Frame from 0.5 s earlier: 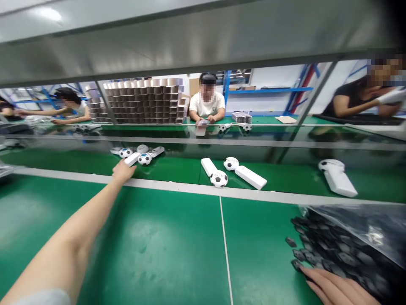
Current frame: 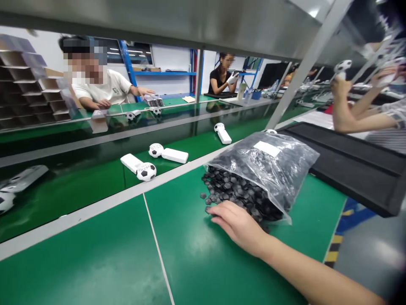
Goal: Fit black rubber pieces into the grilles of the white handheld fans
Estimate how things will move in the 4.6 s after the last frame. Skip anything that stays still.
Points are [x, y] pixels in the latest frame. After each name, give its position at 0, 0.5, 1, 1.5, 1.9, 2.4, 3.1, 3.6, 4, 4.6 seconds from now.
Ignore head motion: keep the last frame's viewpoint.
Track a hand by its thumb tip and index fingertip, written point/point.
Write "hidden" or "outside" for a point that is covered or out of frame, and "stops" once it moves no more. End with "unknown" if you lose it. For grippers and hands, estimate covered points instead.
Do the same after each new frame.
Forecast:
white soccer-ball handheld fan: [10, 258] [117, 286] [164, 264] [186, 254] [188, 258] [188, 258] [175, 252] [165, 240] [165, 237] [162, 241]
small black rubber piece: hidden [215, 225] [214, 238] [213, 255] [208, 260] [204, 262] [192, 254] [175, 255] [172, 253] [173, 260]
small black rubber piece: hidden hidden hidden hidden hidden hidden hidden [208, 208] [206, 236] [190, 254]
right hand: [216, 218]/[208, 215] [217, 229]/[211, 228] [217, 241]/[212, 241] [218, 256]/[213, 256] [211, 263]/[211, 263] [208, 263]/[209, 245] [212, 215]/[209, 209] [209, 212]/[209, 211] [209, 239]/[205, 237] [191, 259]/[190, 250]

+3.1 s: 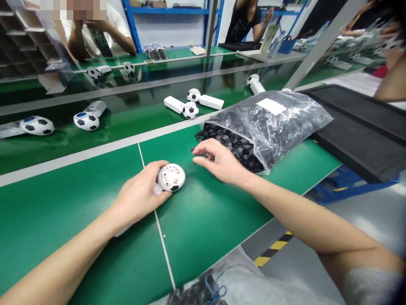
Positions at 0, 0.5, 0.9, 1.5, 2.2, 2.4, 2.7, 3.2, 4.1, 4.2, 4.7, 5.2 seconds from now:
white soccer-ball handheld fan: [160, 185] [152, 176] [153, 174] [148, 174] [151, 172] [154, 174] [154, 173] [163, 166] [163, 166] [163, 167] [163, 166] [168, 170]
small black rubber piece: [174, 188] [160, 187] [158, 185] [157, 188] [154, 184] [156, 187] hidden hidden hidden hidden hidden hidden
small black rubber piece: hidden [196, 159] [185, 175] [170, 184] [171, 183] [172, 188] [170, 189] [155, 188] hidden hidden hidden hidden
small black rubber piece: hidden hidden hidden hidden hidden hidden hidden [191, 150] [168, 182] [169, 186] [164, 187] [150, 189]
left hand: [169, 189]/[170, 164] [151, 181]/[171, 163] [149, 181]/[170, 164] [177, 191]/[171, 164] [174, 186]/[169, 166] [175, 190]/[171, 167] [177, 193]/[173, 167] [164, 193]/[172, 168] [172, 191]/[174, 168] [172, 190]/[173, 167] [171, 193]/[166, 165] [155, 194]/[165, 170]
right hand: [195, 161]/[193, 157] [195, 162]/[197, 162] [188, 177]/[185, 176] [170, 187]/[170, 182] [168, 187]/[167, 167] [176, 164]/[175, 158] [194, 148]/[194, 151] [193, 152]/[192, 152] [170, 187]/[170, 186] [169, 187]/[167, 179] [200, 149]/[199, 148] [202, 158]/[202, 158]

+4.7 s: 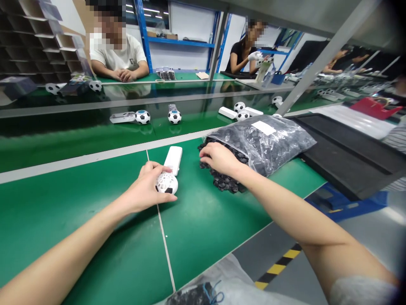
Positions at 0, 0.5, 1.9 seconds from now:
small black rubber piece: [169, 191] [157, 191] hidden
small black rubber piece: hidden [202, 165] [168, 183]
left hand: [175, 196]/[172, 172] [162, 196]/[171, 175] [170, 188]/[169, 173]
right hand: [202, 159]/[202, 159] [204, 167]/[203, 167] [169, 186]/[172, 185]

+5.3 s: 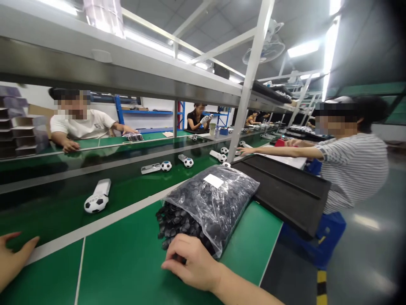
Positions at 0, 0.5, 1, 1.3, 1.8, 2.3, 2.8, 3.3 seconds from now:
right hand: [163, 267]/[169, 267] [163, 271]/[170, 271] [167, 271]/[170, 275] [171, 265]/[172, 270] [171, 264]/[173, 270] [169, 266]/[171, 271] [167, 272]/[170, 274] [161, 291]/[165, 290]

